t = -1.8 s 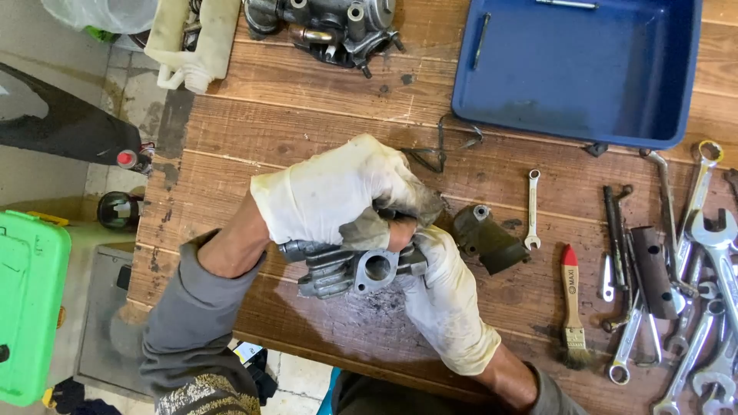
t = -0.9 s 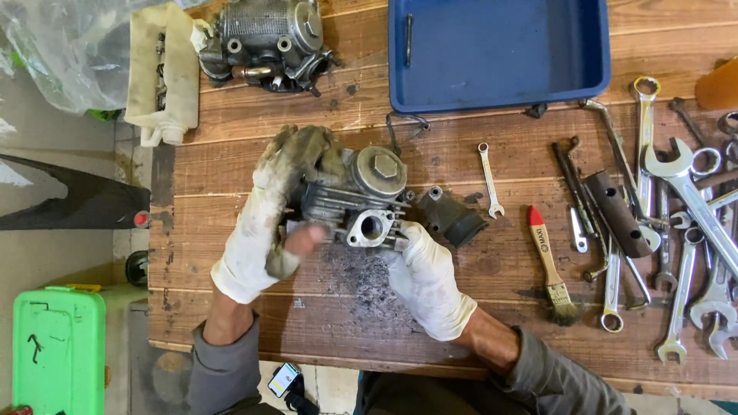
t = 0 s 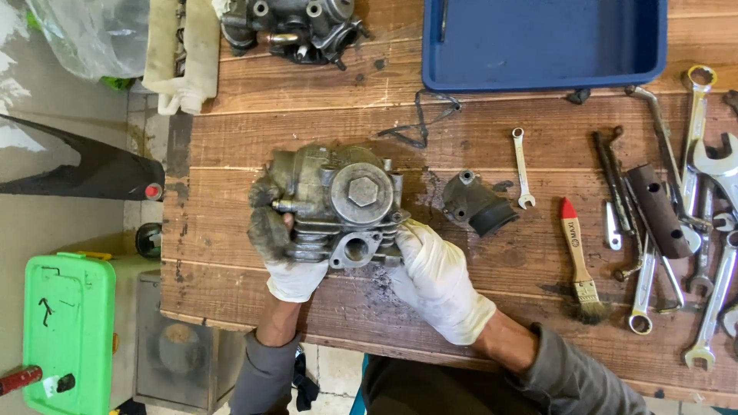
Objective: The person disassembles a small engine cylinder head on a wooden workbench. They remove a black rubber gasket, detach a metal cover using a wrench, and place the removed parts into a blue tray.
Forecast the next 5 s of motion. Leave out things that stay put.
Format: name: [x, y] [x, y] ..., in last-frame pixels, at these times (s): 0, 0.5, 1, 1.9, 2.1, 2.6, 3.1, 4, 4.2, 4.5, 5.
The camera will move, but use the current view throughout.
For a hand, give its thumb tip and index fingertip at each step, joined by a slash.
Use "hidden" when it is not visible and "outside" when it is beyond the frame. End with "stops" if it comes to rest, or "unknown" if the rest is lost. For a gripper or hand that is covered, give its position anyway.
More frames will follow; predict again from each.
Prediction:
finned metal cylinder head: [340, 205] [365, 188] [362, 186] [359, 195] [358, 192] [328, 214] [307, 221] [295, 205] [300, 210] [325, 225] [351, 253]
left hand: [259, 215]/[278, 179] [348, 226]/[320, 184] [347, 231]/[314, 183] [338, 240]/[342, 215] [336, 249]/[337, 199] [337, 259]/[272, 199] [331, 263]/[257, 202] [314, 246]/[248, 182] [316, 252]/[250, 189] [358, 277]/[272, 212] [380, 306]/[333, 244]
right hand: [391, 254]/[393, 227] [456, 229]/[386, 230] [434, 236]/[389, 220] [416, 230]/[408, 149] [405, 236]/[412, 140] [369, 227]/[352, 148] [342, 230]/[324, 164] [323, 206]/[300, 143] [328, 213]/[306, 149] [372, 239]/[350, 173] [395, 276]/[376, 210]

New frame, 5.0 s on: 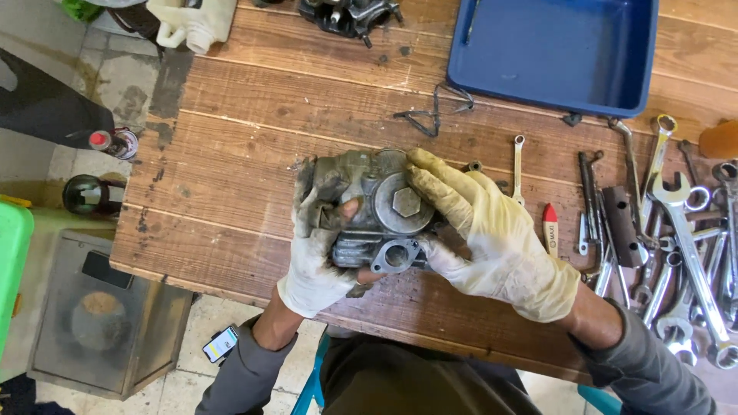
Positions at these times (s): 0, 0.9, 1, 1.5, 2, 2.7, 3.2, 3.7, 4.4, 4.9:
finned metal cylinder head: [375, 213] [398, 218] [397, 216] [402, 215] [400, 212] [363, 154] [353, 151] [354, 148] [357, 151] [361, 147]
left hand: [386, 273]/[352, 205] [409, 279]/[402, 233] [403, 283]/[393, 232] [409, 281]/[400, 229] [407, 277]/[392, 217] [371, 198]/[320, 130] [322, 170]/[297, 135] [357, 168]/[290, 109] [382, 197]/[336, 150] [393, 181]/[348, 146]
right hand: [418, 238]/[418, 170] [440, 291]/[434, 263] [438, 295]/[433, 264] [476, 293]/[470, 261] [451, 289]/[443, 255] [433, 229]/[434, 175] [396, 169]/[399, 137] [405, 165]/[408, 133] [404, 182]/[403, 147] [408, 183]/[405, 146]

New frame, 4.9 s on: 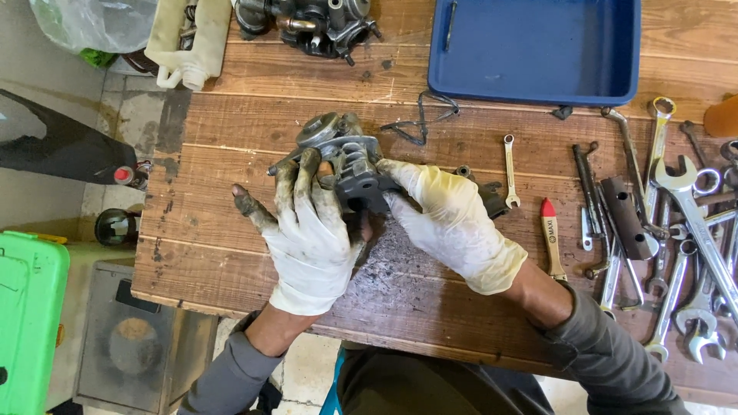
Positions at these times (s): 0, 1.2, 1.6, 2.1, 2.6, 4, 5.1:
finned metal cylinder head: [338, 165] [329, 160] [328, 163] [327, 167] [328, 170] [349, 171] [337, 185]
left hand: [372, 195]/[324, 166] [341, 223]/[356, 197] [349, 222]/[358, 200] [347, 221]/[339, 208] [359, 216]/[337, 206] [380, 231]/[346, 204] [347, 262]/[335, 244]
right hand: [390, 195]/[383, 160] [379, 204]/[376, 175] [379, 201]/[378, 174] [373, 197]/[378, 170] [378, 197]/[373, 162] [506, 226]/[523, 185] [584, 249]/[614, 259]

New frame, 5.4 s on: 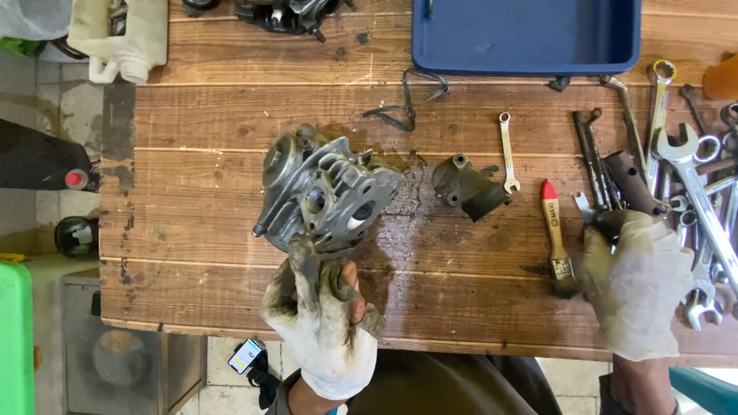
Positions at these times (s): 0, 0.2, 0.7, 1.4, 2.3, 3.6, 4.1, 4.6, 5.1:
finned metal cylinder head: [325, 193] [324, 190] [332, 192] [339, 185] [336, 219] [345, 241] [356, 249] [350, 252] [349, 228]
small flat metal blade with hole: [583, 207] [581, 208] [584, 214] [559, 220] [524, 240] stops
left hand: [329, 301]/[337, 280] [331, 275]/[313, 266] [353, 242]/[277, 208] [374, 206]/[302, 162] [360, 261]/[258, 222] [308, 291]/[272, 221] [284, 295]/[274, 238] [280, 298]/[263, 239] [365, 263]/[341, 176]
right hand: [592, 233]/[623, 236] [592, 231]/[619, 227] [596, 231]/[595, 222] [576, 234]/[580, 217] [397, 259]/[408, 171] [420, 260]/[419, 208] [437, 262]/[430, 216] [435, 265]/[425, 222] [423, 259]/[423, 199]

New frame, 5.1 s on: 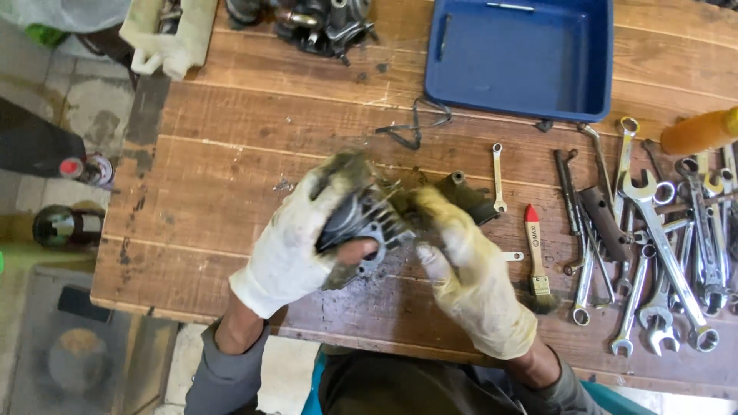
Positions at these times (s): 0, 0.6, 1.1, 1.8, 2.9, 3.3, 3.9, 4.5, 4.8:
finned metal cylinder head: [360, 217] [374, 209] [371, 183] [364, 182] [365, 179] [372, 175] stops
left hand: [371, 248]/[357, 172] [395, 290]/[353, 163] [374, 205]/[355, 133] [379, 219]/[348, 130] [378, 216]/[344, 133] [389, 195]/[349, 135] [405, 188]/[392, 165] [396, 196]/[399, 172] [387, 202]/[390, 191]
right hand: [422, 248]/[425, 200] [569, 249]/[578, 225] [512, 269]/[515, 245] [482, 280]/[469, 251] [395, 240]/[381, 224] [395, 233]/[385, 215] [399, 227]/[394, 216] [393, 244]/[385, 222] [394, 241]/[383, 219]

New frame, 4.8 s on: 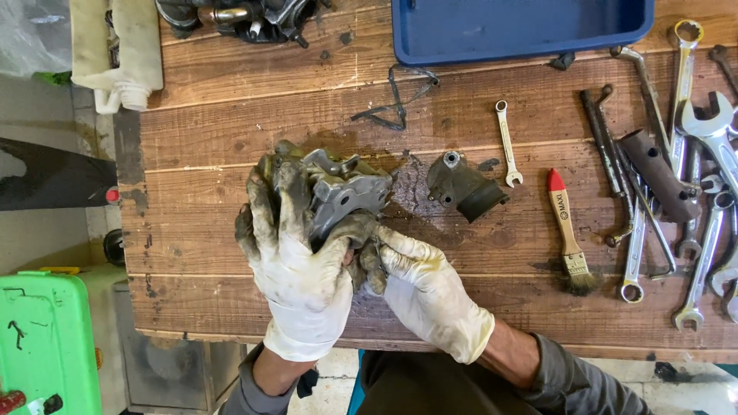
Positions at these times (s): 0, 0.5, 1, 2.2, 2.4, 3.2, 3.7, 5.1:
finned metal cylinder head: [334, 196] [317, 203] [305, 209] [299, 222] [296, 228] [302, 254] [349, 215] [413, 195]
dark metal intake elbow: [465, 186] [465, 186] [465, 186] [465, 186] [465, 186] [509, 139] [554, 91] outside
small silver combination wrench: [507, 144] [507, 144] [507, 144] [507, 144] [507, 144] [507, 144] [507, 144] [487, 141]
left hand: [353, 227]/[357, 211] [284, 228]/[248, 188] [248, 237]/[241, 205] [226, 237]/[266, 193] [220, 262]/[259, 191] [311, 297]/[236, 219] [357, 278]/[309, 173] [408, 261]/[376, 125]
right hand: [383, 254]/[370, 229] [400, 261]/[388, 248] [446, 262]/[438, 249] [324, 264]/[329, 173] [328, 269]/[341, 178] [399, 259]/[397, 186] [538, 118]/[567, 56] [512, 161]/[517, 150]

